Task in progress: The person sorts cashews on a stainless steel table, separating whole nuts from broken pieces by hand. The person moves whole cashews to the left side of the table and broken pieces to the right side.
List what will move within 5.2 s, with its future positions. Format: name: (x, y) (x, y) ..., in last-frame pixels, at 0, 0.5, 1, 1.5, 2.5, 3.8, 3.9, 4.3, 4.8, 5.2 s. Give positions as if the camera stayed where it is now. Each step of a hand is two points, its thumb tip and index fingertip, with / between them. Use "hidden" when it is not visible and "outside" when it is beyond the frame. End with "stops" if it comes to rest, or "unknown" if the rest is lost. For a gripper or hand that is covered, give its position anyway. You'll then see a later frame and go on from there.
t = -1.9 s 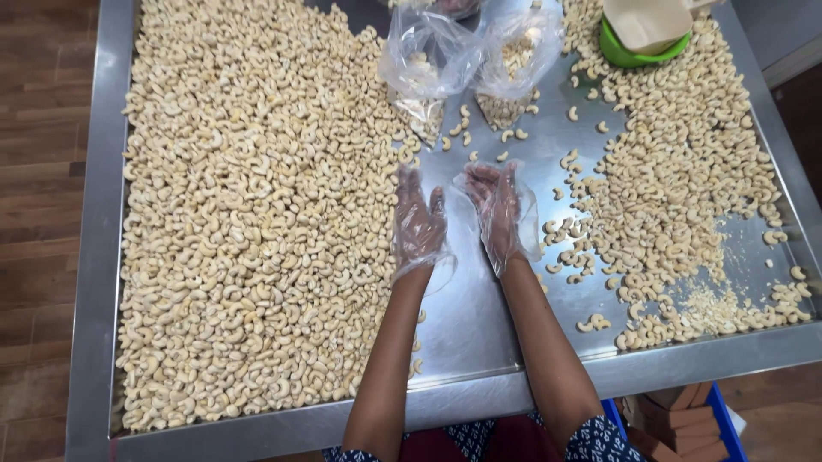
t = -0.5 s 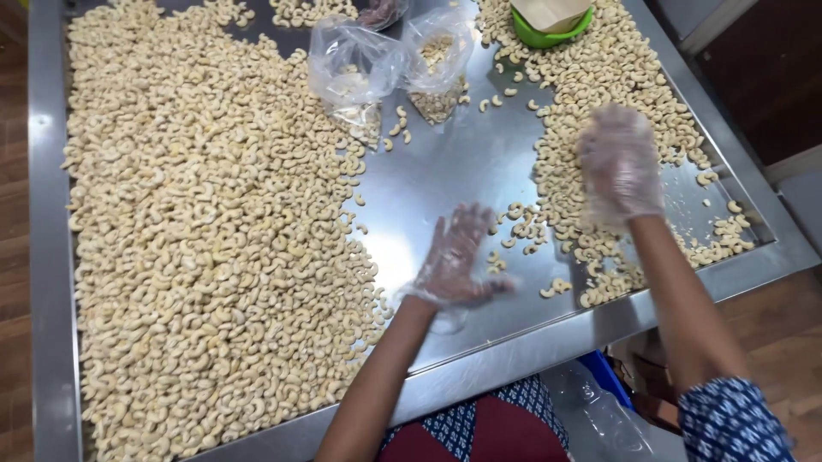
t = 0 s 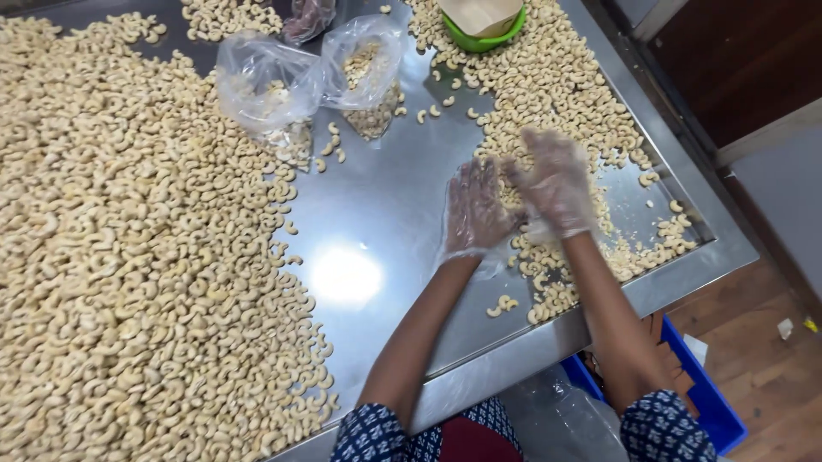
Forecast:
handful of cashews: hidden (555, 163) (391, 220) (306, 233) stops
left hand: (537, 213)/(490, 161) (424, 205)/(410, 172) (362, 219)/(358, 196) (334, 204)/(345, 188) (385, 218)/(381, 218) (368, 214)/(373, 213) (359, 209)/(364, 205) (325, 206)/(329, 200) (325, 205)/(327, 205) (327, 201)/(331, 207)
right hand: (500, 176)/(517, 131) (523, 164)/(533, 152) (414, 216)/(412, 212) (452, 214)/(437, 196) (454, 192)/(445, 188) (393, 223)/(384, 220) (408, 208)/(393, 204) (368, 227)/(367, 220) (384, 239)/(379, 239) (357, 249)/(365, 247)

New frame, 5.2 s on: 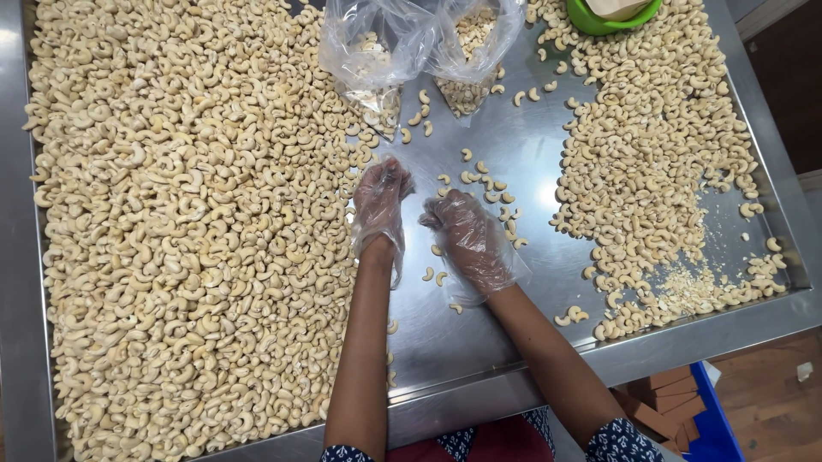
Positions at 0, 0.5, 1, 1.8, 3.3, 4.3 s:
left hand: (398, 157)/(399, 163) (396, 156)/(398, 164) (396, 154)/(397, 166) (390, 149)/(393, 163) (417, 198)/(430, 212) (406, 203)/(413, 200)
right hand: (424, 215)/(431, 215) (429, 229)/(429, 220) (423, 225)/(423, 214) (443, 200)/(436, 191) (480, 186)/(466, 181) (442, 194)/(438, 193)

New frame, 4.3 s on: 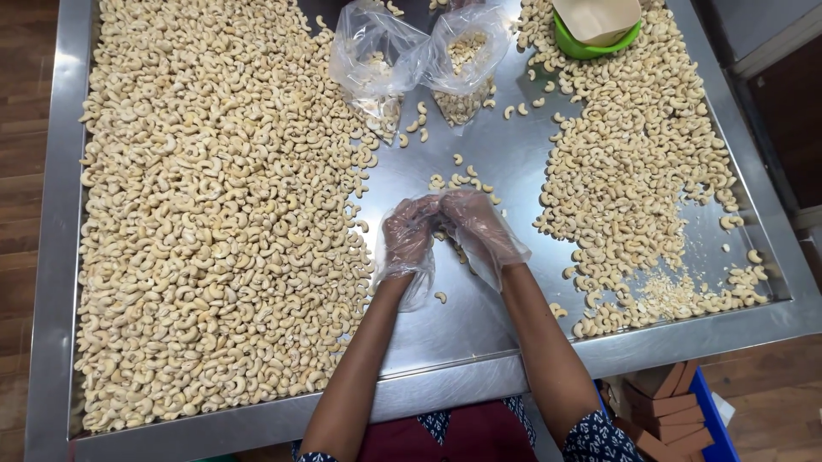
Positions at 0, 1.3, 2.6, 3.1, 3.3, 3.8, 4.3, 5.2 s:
left hand: (412, 210)/(418, 207) (397, 188)/(410, 182) (447, 207)/(442, 193) (432, 194)/(433, 194) (426, 197)/(427, 193) (411, 194)/(420, 194) (420, 197)/(423, 188) (398, 193)/(411, 202)
right hand: (446, 205)/(443, 204) (472, 252)/(479, 233) (420, 197)/(418, 198) (487, 187)/(476, 184) (518, 171)/(514, 176) (525, 224)/(530, 227) (500, 193)/(492, 191) (494, 189)/(487, 190)

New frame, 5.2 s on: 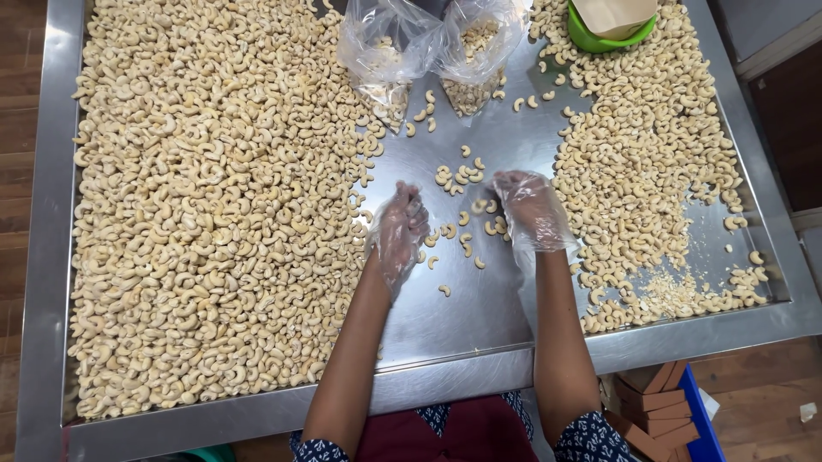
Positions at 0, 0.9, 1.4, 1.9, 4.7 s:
few split cashew pieces: (511, 190) (489, 183) hidden hidden hidden
left hand: (401, 182)/(415, 191) (397, 181)/(410, 197) (398, 159)/(405, 202) (406, 183)/(419, 183) (401, 169)/(415, 168)
right hand: (501, 181)/(494, 182) (512, 143)/(477, 155) (470, 161)/(438, 154) (449, 21)/(442, 28) (347, 150)/(356, 148)

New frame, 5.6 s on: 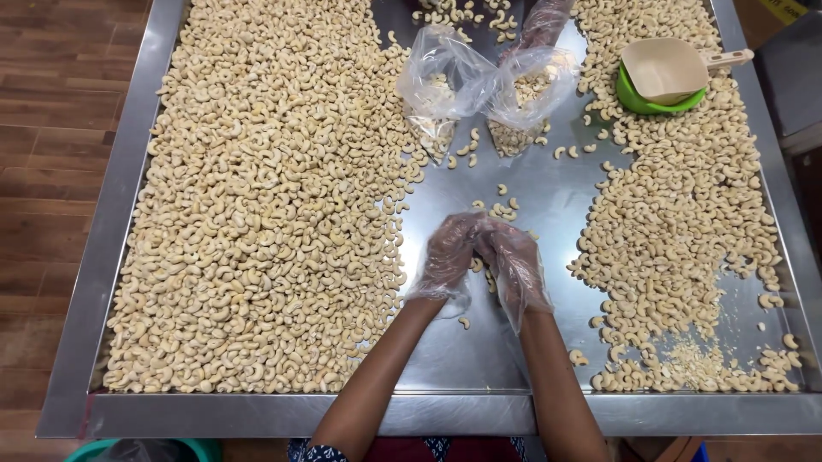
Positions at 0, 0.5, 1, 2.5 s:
left hand: (483, 225)/(485, 220) (461, 206)/(465, 203) (475, 215)/(470, 211) (473, 213)/(467, 210)

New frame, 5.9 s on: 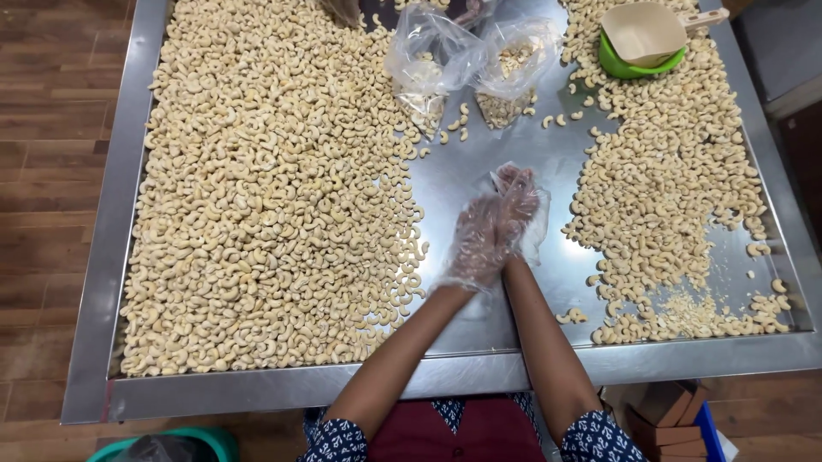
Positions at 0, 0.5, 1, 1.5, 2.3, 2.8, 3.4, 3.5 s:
handful of cashews: hidden hidden hidden hidden (670, 151) (560, 187) (509, 203) (509, 203)
left hand: (524, 226)/(506, 194) (395, 158)/(399, 141) (501, 205)/(499, 181) (485, 185)/(472, 160) (420, 148)/(405, 134) (494, 183)/(483, 160) (472, 195)/(474, 172) (466, 192)/(467, 172)
right hand: (537, 239)/(538, 199) (522, 184)/(517, 173) (548, 182)/(559, 157) (612, 113)/(655, 82) (639, 159)/(659, 149) (533, 197)/(544, 179) (540, 197)/(537, 181) (544, 207)/(541, 184)

